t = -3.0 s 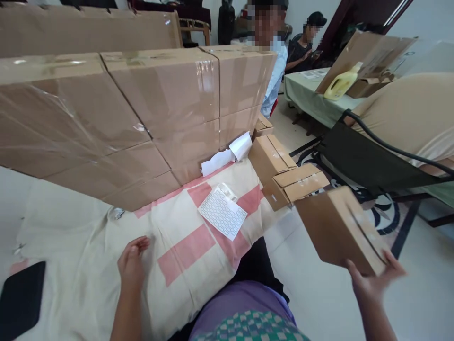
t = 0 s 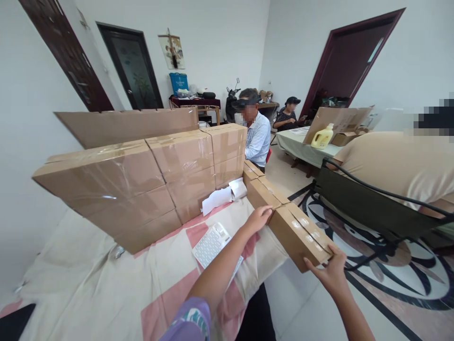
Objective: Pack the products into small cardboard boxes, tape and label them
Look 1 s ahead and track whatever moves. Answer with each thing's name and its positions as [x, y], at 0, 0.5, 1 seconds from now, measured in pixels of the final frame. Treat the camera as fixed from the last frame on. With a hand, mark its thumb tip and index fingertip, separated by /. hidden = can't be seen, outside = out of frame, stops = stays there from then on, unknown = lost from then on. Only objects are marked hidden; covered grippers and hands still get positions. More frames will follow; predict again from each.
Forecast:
small taped cardboard box: [299, 236] [283, 240] hidden
left hand: [271, 212]/[274, 207] [44, 304]/[60, 304] [38, 286]/[47, 300]

